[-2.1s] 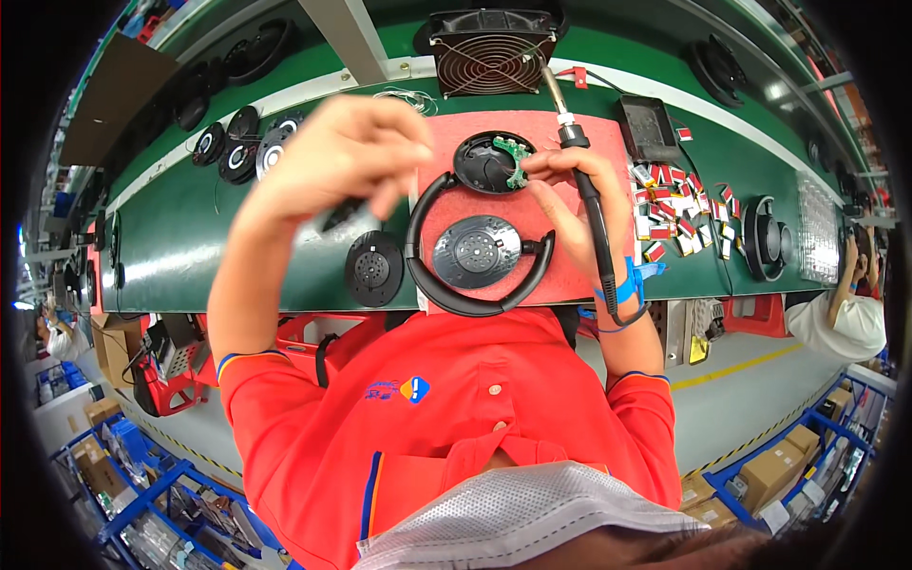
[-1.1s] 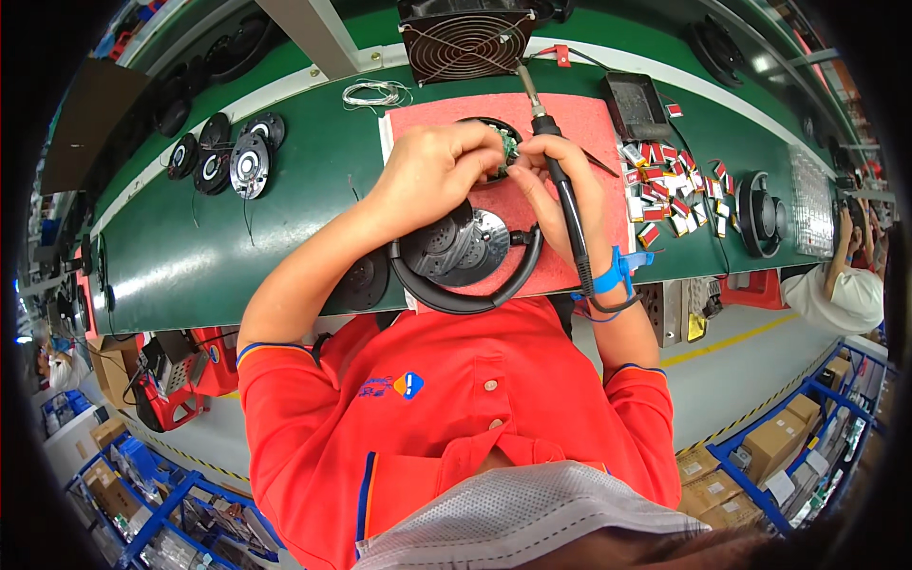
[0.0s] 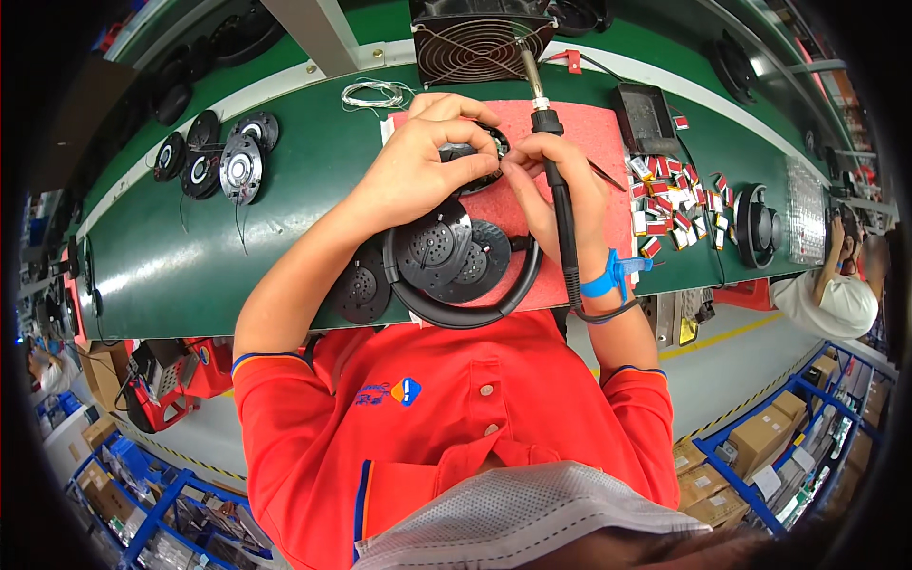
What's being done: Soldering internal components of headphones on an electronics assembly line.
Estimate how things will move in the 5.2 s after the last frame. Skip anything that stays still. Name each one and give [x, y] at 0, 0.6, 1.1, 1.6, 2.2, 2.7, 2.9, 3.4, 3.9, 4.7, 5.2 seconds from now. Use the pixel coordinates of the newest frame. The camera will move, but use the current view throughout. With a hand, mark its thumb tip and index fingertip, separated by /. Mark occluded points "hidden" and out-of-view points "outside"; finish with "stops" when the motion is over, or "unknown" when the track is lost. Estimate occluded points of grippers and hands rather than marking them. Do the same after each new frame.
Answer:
soldering iron: [553, 160] [577, 170] [571, 210] [561, 211] [559, 210] [562, 213] [560, 213] [565, 215] [570, 215] [561, 216] [561, 216]
left hand: [491, 162]/[486, 157] [468, 151]/[466, 149] stops
right hand: [509, 171]/[519, 147] [549, 169]/[543, 159] [566, 204]/[552, 201] [548, 195]/[539, 201] [543, 193]/[534, 198] [548, 197]/[539, 202] [546, 196]/[537, 203] [553, 199]/[543, 206] [560, 201]/[545, 206] [535, 200]/[539, 205] [548, 198]/[537, 206]

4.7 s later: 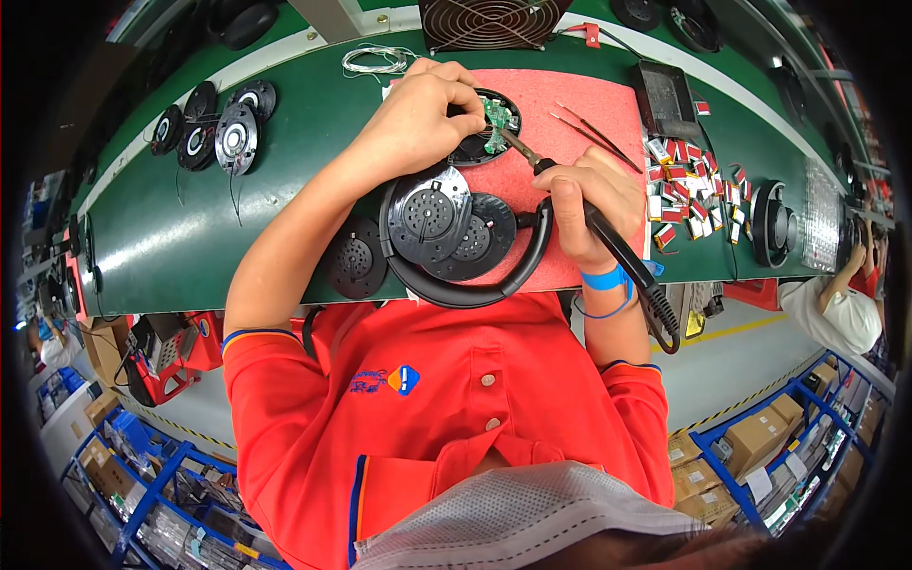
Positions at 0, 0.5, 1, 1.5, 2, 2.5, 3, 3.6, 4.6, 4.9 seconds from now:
soldering iron: [573, 194] [572, 193] [580, 195] [575, 192] [586, 193] [557, 285] [732, 192] [698, 87] [587, 252] [586, 249]
black headphones with open earcup: [473, 205] [472, 205] [473, 206] [471, 207] [471, 206] [474, 203] [689, 82] outside stops
round black speaker plate with wire: [429, 212] [431, 210] [434, 207] [434, 204] [434, 201] [440, 198] [673, 101] hidden hidden hidden
black headphones with open earcup: hidden hidden hidden hidden hidden hidden [232, 3] [288, 173] [480, 206] [478, 209]
left hand: [474, 124]/[470, 120] [476, 121]/[476, 118] [477, 121]/[473, 116] [482, 118]/[477, 112] [480, 117]/[484, 113] [322, 70]/[325, 56] outside [201, 183]/[220, 171] [352, 233]/[335, 198] [379, 174]/[361, 162]
right hand: [545, 175]/[549, 181] [560, 173]/[547, 181] [570, 175]/[557, 183] [561, 171]/[552, 180] [578, 182]/[562, 176] [534, 290]/[539, 290] [704, 195]/[712, 185] [673, 91]/[677, 70] [541, 273]/[556, 246] [537, 275]/[555, 242]

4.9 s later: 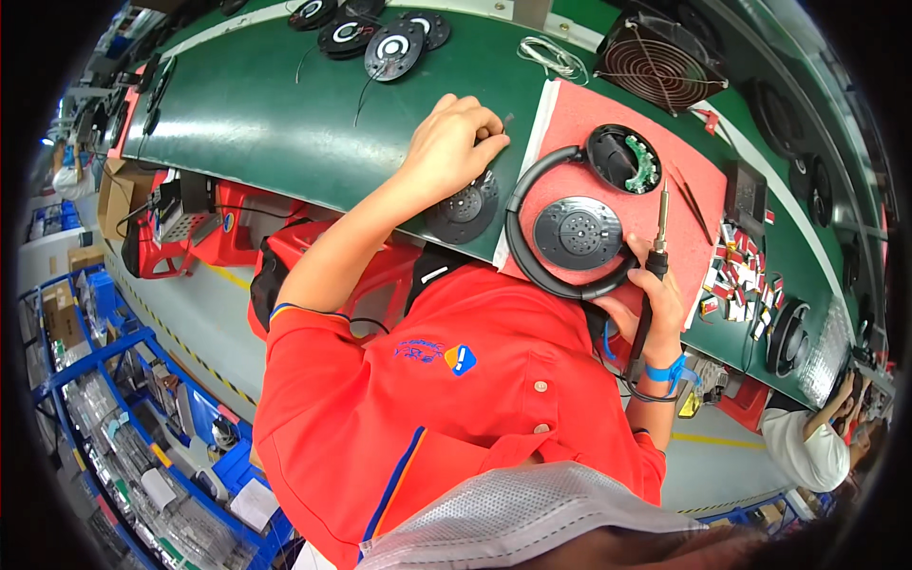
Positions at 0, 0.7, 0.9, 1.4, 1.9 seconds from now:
soldering iron: [653, 288] [680, 197] [686, 189] [680, 198] [656, 194]
black headphones with open earcup: [581, 215] [574, 223] [574, 223] [574, 223] [562, 221]
round black speaker plate with wire: [462, 202] [576, 240] [575, 234] [546, 236] [548, 209]
left hand: [505, 148]/[491, 131] [626, 185]/[615, 191] [626, 186]/[614, 189] [624, 198]/[613, 208] [597, 150]/[599, 143]
right hand: [599, 297]/[633, 271] [631, 194]/[659, 173] [638, 183]/[666, 167] [631, 195]/[663, 181] [618, 188]/[636, 177]

